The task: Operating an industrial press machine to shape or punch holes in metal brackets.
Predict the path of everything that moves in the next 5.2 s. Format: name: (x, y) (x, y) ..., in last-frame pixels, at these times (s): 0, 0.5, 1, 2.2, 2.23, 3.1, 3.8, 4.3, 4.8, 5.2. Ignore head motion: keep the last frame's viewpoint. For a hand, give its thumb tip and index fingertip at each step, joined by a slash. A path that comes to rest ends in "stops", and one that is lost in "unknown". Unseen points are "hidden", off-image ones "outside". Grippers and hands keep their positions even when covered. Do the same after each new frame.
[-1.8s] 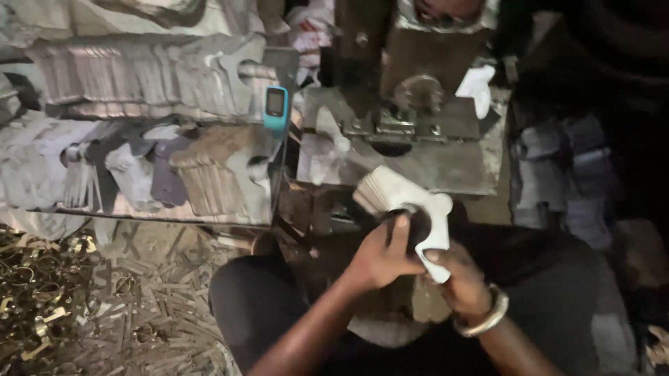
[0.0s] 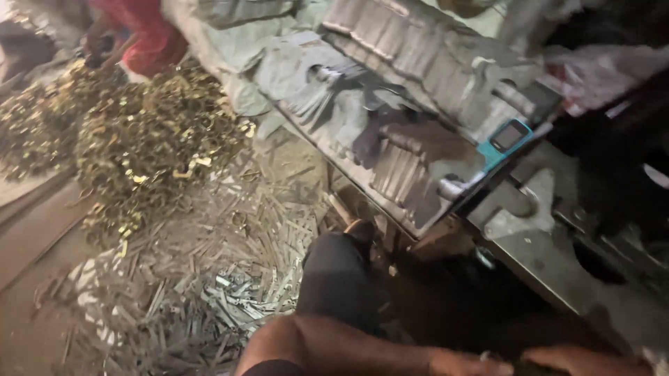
stack of flat metal brackets: hidden (505, 316) (580, 196) (572, 177) (574, 176) (591, 177) (592, 187) stops
flat notched metal bracket: hidden hidden hidden hidden hidden hidden outside (644, 281) (644, 270) (631, 273)
right hand: outside/(528, 365) (544, 354)/(539, 323) (547, 221)/(552, 210) (534, 226)/(558, 212) (529, 220)/(561, 204) (538, 235)/(589, 212) outside outside outside (655, 280)/(659, 273)

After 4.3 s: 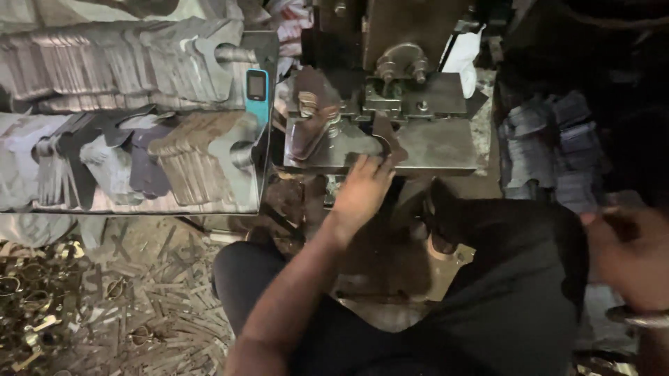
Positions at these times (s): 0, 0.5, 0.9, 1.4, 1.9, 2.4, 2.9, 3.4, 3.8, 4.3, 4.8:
flat notched metal bracket: (390, 146) (387, 137) (388, 142) (385, 155) (380, 157) (382, 158) (447, 145) (441, 129) (439, 116) stops
flat notched metal bracket: hidden hidden hidden hidden hidden (349, 117) (392, 138) (390, 139) (386, 133) (388, 157) (382, 156)
left hand: (393, 178)/(392, 158) (389, 172)/(389, 155) (389, 182)/(389, 172) (383, 185)/(376, 167) (314, 145)/(311, 132) (339, 164)/(343, 147) (387, 185)/(392, 161) (388, 181)/(392, 159) (390, 183)/(391, 159) (316, 148)/(313, 122) (316, 142)/(313, 126)
right hand: (588, 221)/(602, 218) (421, 135)/(428, 136) (402, 138)/(403, 133) (393, 178)/(381, 164) (388, 148)/(379, 157) (387, 146)/(380, 157) (450, 149)/(454, 150) (441, 125)/(448, 122) (409, 170)/(395, 148) (390, 157)/(384, 169) (388, 146)/(381, 157)

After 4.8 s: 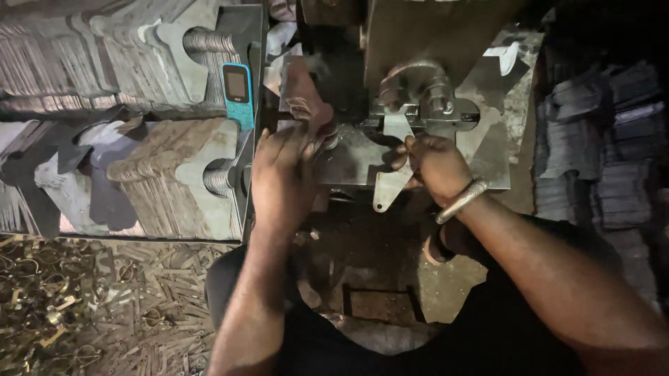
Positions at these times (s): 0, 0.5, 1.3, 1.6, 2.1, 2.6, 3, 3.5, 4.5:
flat notched metal bracket: (400, 160) (417, 172) (492, 119) (488, 117) (488, 117) (488, 117) (488, 117) hidden hidden
flat notched metal bracket: hidden (400, 155) (413, 150) (407, 140) (404, 170) (401, 160) (407, 150) (490, 120) (502, 117)
flat notched metal bracket: hidden hidden hidden hidden hidden hidden (394, 165) (413, 148) (414, 191)
left hand: (313, 148)/(308, 127) (384, 208)/(399, 179) (405, 187)/(408, 163) (406, 187)/(408, 167) (321, 158)/(312, 129) (310, 153)/(308, 134) (376, 204)/(379, 183) (409, 187)/(412, 163) (394, 195)/(392, 173)
right hand: (409, 138)/(400, 151) (433, 155)/(426, 157) (492, 115)/(499, 107) (428, 176)/(415, 146) (409, 158)/(403, 171) (410, 136)/(402, 148) (411, 139)/(401, 144) (497, 113)/(504, 109) (420, 195)/(409, 176)

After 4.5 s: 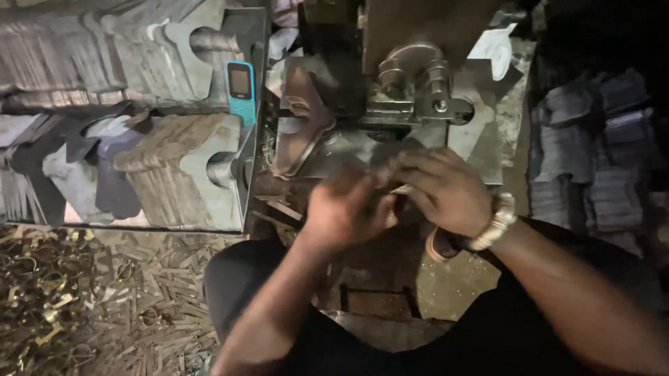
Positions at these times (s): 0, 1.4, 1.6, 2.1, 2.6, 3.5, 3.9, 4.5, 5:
flat notched metal bracket: (399, 186) (473, 134) (468, 119) (466, 108) (463, 108) (463, 108) (463, 108) hidden hidden
flat notched metal bracket: hidden hidden (390, 132) (392, 142) (378, 148) (386, 155) (400, 164) (470, 114) (466, 108)
flat notched metal bracket: hidden hidden hidden hidden hidden hidden (382, 150) (395, 143) (387, 135)
left hand: (381, 191)/(377, 169) (408, 183)/(415, 167) (394, 181)/(396, 151) (390, 184)/(392, 159) (381, 194)/(380, 173) (294, 148)/(287, 127) (363, 196)/(372, 173) (395, 185)/(397, 156) (393, 180)/(394, 157)
right hand: (407, 191)/(395, 172) (490, 122)/(496, 117) (481, 102)/(499, 98) (471, 103)/(481, 91) (391, 179)/(378, 158) (395, 139)/(386, 149) (416, 150)/(411, 150) (474, 100)/(477, 98) (412, 172)/(399, 144)

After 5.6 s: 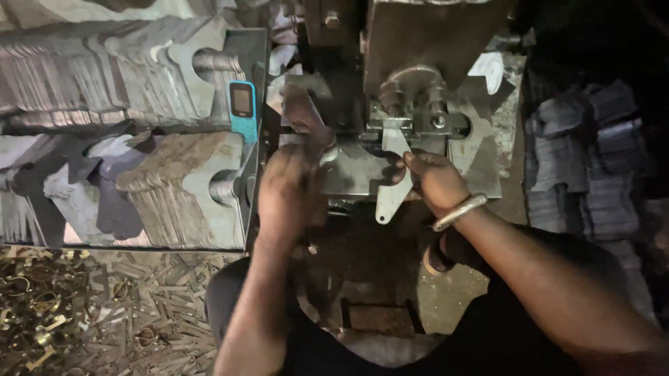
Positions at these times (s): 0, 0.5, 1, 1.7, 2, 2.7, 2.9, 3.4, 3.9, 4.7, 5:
flat notched metal bracket: (398, 172) (395, 169) (420, 183) (508, 144) (509, 140) (495, 138) (481, 126) (481, 126) (481, 126) (481, 126) hidden
flat notched metal bracket: hidden hidden hidden (361, 157) (411, 172) (408, 164) (404, 159) (397, 154) (399, 178) (403, 166) (479, 162)
flat notched metal bracket: hidden hidden hidden hidden hidden hidden hidden hidden hidden (393, 176) (410, 163)
left hand: (313, 168)/(302, 145) (314, 164)/(312, 143) (313, 158)/(313, 145) (347, 194)/(348, 186) (409, 221)/(415, 203) (408, 200)/(411, 179) (407, 198)/(407, 178) (401, 197)/(399, 182) (314, 173)/(301, 146) (380, 218)/(385, 198) (401, 206)/(407, 187)
right hand: (406, 154)/(398, 165) (405, 152)/(397, 162) (426, 166)/(416, 167) (499, 129)/(495, 134) (503, 131)/(499, 133) (478, 122)/(489, 111) (463, 130)/(465, 121) (406, 193)/(395, 167) (406, 160)/(397, 168) (408, 162)/(399, 162) (484, 160)/(490, 157)

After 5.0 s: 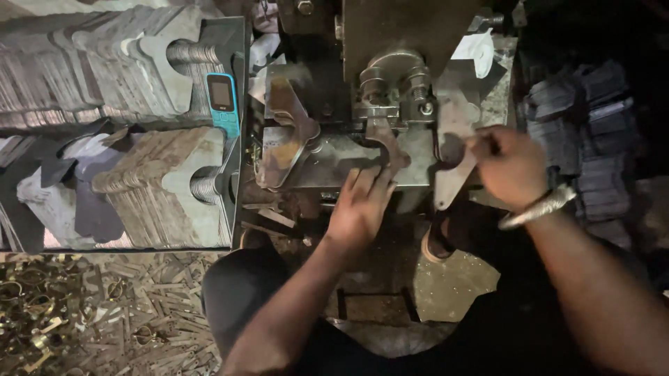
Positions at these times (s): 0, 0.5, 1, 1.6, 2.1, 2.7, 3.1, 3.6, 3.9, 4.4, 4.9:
flat notched metal bracket: (463, 146) (458, 117) (461, 109) (461, 109) (461, 109) (461, 109) (461, 109) (461, 109) hidden hidden hidden
flat notched metal bracket: (392, 151) (388, 151) (383, 143) (379, 157) (378, 157) (430, 150) (435, 144) (441, 144) (457, 130) (457, 124) (464, 117)
rusty notched metal bracket: (296, 129) (296, 129) (296, 129) (296, 129) (296, 129) (296, 129) (300, 122) (297, 131) (382, 160) (393, 151) (386, 144)
left hand: (385, 195)/(391, 175) (389, 189)/(389, 168) (391, 187)/(388, 171) (298, 157)/(282, 130) (292, 157)/(286, 135) (296, 159)/(295, 134) (298, 162)/(296, 142) (303, 168)/(299, 150) (369, 204)/(377, 181) (392, 189)/(392, 168) (394, 188)/(390, 172)
right hand: (467, 143)/(473, 140) (460, 105)/(469, 96) (397, 180)/(383, 152) (388, 140)/(379, 149) (388, 139)/(378, 149) (438, 145)/(431, 150) (439, 138)/(432, 151) (446, 134)/(438, 142) (463, 125)/(456, 133) (465, 111)/(475, 101) (410, 179)/(392, 152)

